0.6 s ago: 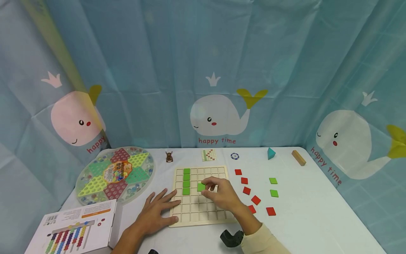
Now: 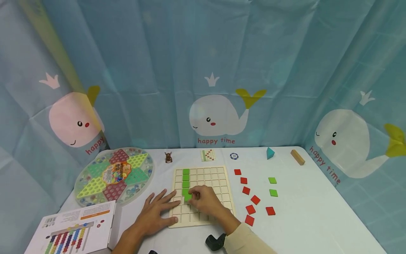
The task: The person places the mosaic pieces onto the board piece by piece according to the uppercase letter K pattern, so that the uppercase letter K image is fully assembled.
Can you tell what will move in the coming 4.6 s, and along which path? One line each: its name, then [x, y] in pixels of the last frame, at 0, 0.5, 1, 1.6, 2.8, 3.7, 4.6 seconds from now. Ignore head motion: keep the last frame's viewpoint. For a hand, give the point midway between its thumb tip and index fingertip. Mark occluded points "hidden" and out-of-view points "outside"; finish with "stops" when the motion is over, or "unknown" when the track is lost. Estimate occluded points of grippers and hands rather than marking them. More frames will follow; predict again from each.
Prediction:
green square tile: [273, 193] [273, 193] [273, 193] hidden [274, 192] [268, 181] [213, 191]
right hand: [183, 200] [180, 201] [187, 193] [228, 187] [273, 195] [266, 183] [211, 194]

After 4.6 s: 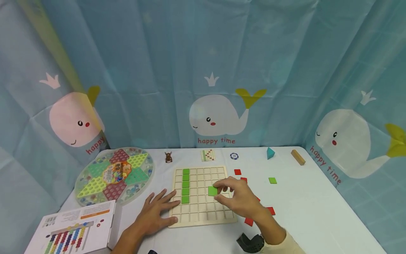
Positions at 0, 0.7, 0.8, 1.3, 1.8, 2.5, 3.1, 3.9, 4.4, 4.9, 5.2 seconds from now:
green square tile: [213, 190] [188, 205] [187, 206] stops
green square tile: [273, 181] [273, 181] [273, 181] [273, 181] [273, 181] [273, 181] [273, 181] [276, 177] [271, 175] [243, 187] [221, 199]
right hand: [210, 194] [185, 209] [183, 210] [181, 210] [197, 193] [260, 174] [272, 180] [276, 180] [271, 177] [242, 191] [219, 202]

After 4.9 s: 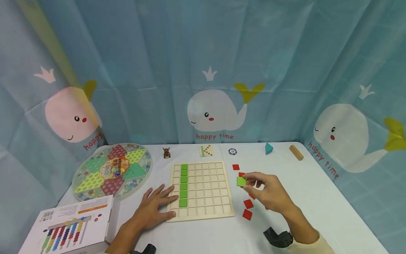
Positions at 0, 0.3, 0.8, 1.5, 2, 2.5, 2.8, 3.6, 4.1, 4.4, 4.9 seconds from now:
green square tile: [241, 181] [219, 194] [193, 206] [183, 212] stops
red square tile: [247, 214] [247, 214] [247, 214] [247, 214] [247, 214] [247, 214] [247, 214] [246, 214] [242, 194] [236, 177] [221, 163]
right hand: [240, 186] [217, 197] [190, 209] [180, 214] [182, 213] [208, 207] [230, 206] [243, 216] [240, 196] [233, 180] [218, 165]

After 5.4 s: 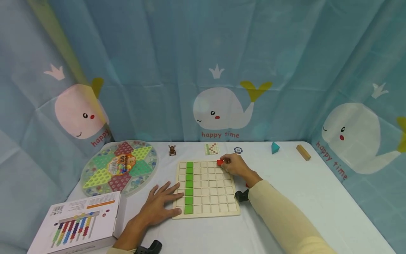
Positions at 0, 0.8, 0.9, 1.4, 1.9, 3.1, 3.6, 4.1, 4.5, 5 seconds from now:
red square tile: [274, 205] [274, 205] [274, 205] [274, 205] [274, 205] [265, 189] [241, 175] [221, 169] [214, 168] [211, 170]
right hand: [216, 163] [215, 162] [217, 160] [241, 167] [265, 195] [263, 193] [240, 177] [218, 170] [210, 171] [208, 171]

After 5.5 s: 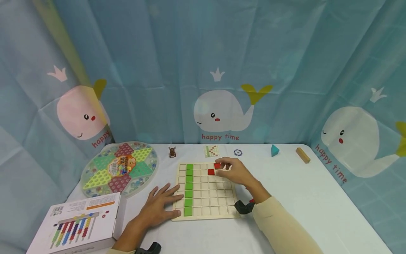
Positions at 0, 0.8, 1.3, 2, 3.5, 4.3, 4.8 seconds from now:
red square tile: [259, 196] [259, 196] [259, 195] [258, 179] [206, 172] [204, 178] [205, 178]
right hand: [212, 169] [254, 191] [256, 198] [255, 182] [202, 173] [201, 178] [205, 167]

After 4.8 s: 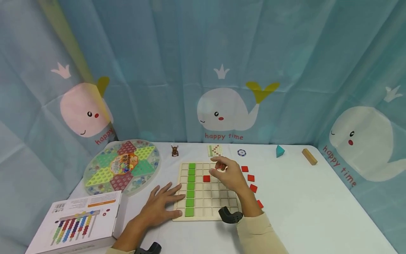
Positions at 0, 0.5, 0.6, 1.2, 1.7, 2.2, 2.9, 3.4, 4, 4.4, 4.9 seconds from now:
red square tile: [260, 204] [260, 204] [260, 204] [260, 204] [260, 202] [250, 188] [217, 170] [203, 176] [199, 185] stops
right hand: [207, 167] [234, 180] [241, 183] [256, 207] [257, 204] [248, 189] [217, 173] [200, 178] [196, 186] [195, 188] [201, 173]

